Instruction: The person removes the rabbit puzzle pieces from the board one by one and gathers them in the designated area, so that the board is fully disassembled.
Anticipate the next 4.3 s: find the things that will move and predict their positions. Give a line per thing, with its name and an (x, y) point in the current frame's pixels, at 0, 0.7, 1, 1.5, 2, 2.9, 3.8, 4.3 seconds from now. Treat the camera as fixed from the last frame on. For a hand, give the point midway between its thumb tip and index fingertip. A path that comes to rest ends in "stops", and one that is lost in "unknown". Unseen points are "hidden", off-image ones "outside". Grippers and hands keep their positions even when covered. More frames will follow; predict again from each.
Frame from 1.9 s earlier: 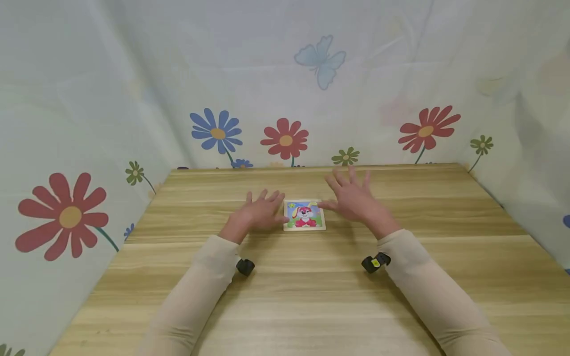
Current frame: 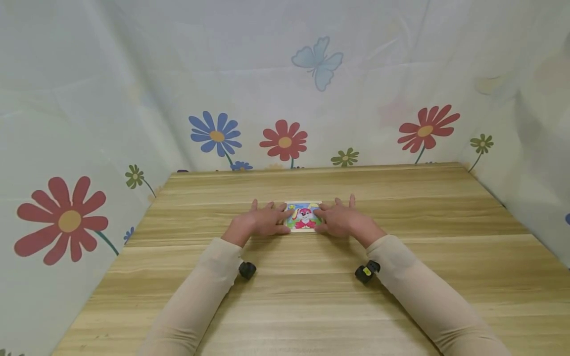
right hand: (308, 217) (309, 218) (308, 218) (294, 211) (288, 211) (286, 211) (289, 205) (285, 205)

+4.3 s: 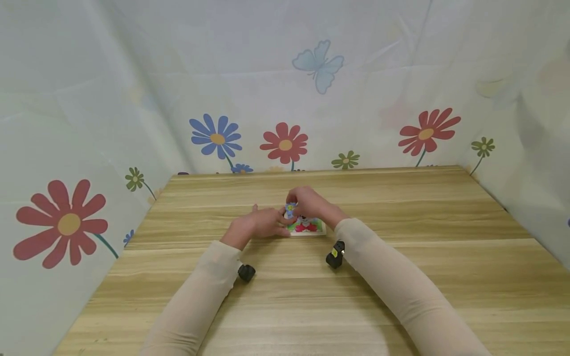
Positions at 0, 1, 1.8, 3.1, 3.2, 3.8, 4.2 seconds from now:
blue corner puzzle piece with yellow-green spot: (290, 208) (322, 196) (335, 203) (335, 205) (334, 206) hidden hidden
right hand: (285, 208) (316, 195) (328, 202) (328, 204) (329, 201) (306, 204) (297, 207)

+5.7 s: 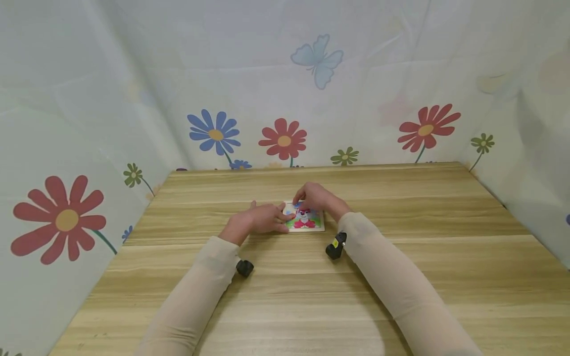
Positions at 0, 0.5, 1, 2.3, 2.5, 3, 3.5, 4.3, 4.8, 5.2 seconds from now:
blue puzzle piece with red patch: (300, 206) (300, 206) (300, 206) (302, 206) (301, 206) (301, 206) (301, 204) (302, 205) (306, 199) (324, 194)
right hand: (290, 206) (291, 207) (291, 204) (295, 205) (295, 204) (296, 203) (296, 201) (296, 203) (302, 195) (320, 192)

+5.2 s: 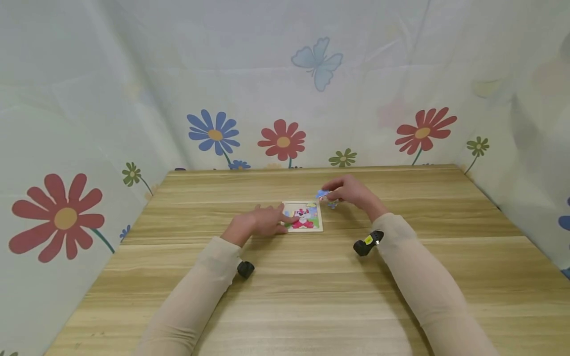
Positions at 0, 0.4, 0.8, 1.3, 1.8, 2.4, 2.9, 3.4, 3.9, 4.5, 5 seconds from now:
blue puzzle piece with red patch: (322, 195) (341, 193) (346, 197) (347, 202) stops
right hand: (319, 192) (334, 192) (340, 195) (341, 201) (340, 202) (339, 201) (337, 197) (308, 206) (302, 209) stops

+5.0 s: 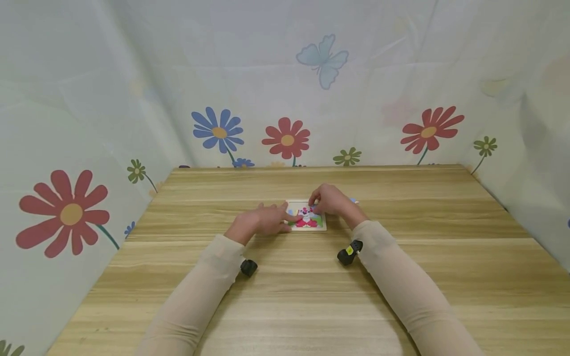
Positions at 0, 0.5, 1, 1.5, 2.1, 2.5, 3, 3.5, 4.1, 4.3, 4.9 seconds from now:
blue corner puzzle piece with yellow sun: (315, 206) (316, 205) (318, 203) (346, 198) (364, 199) stops
right hand: (306, 208) (304, 205) (307, 201) (336, 197) (354, 197) (354, 200) (354, 200) (354, 201) (346, 192) (323, 195) (292, 210)

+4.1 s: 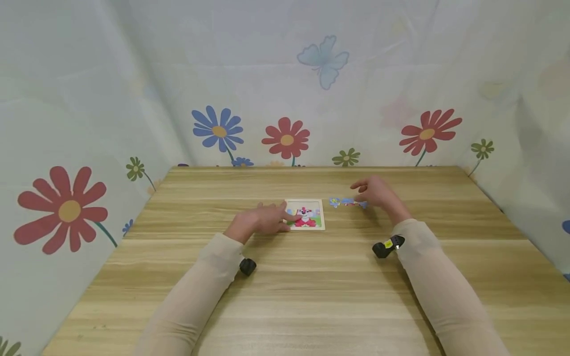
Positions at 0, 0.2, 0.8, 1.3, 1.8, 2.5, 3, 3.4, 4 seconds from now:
puzzle piece with rabbit ear: (291, 212) (291, 212) (291, 212) (291, 212) (291, 212) (291, 213) (292, 208) (312, 203) (336, 198)
right hand: (345, 192) (322, 195) (291, 209) (292, 211) (292, 211) (291, 211) (293, 202) (308, 195) (332, 195)

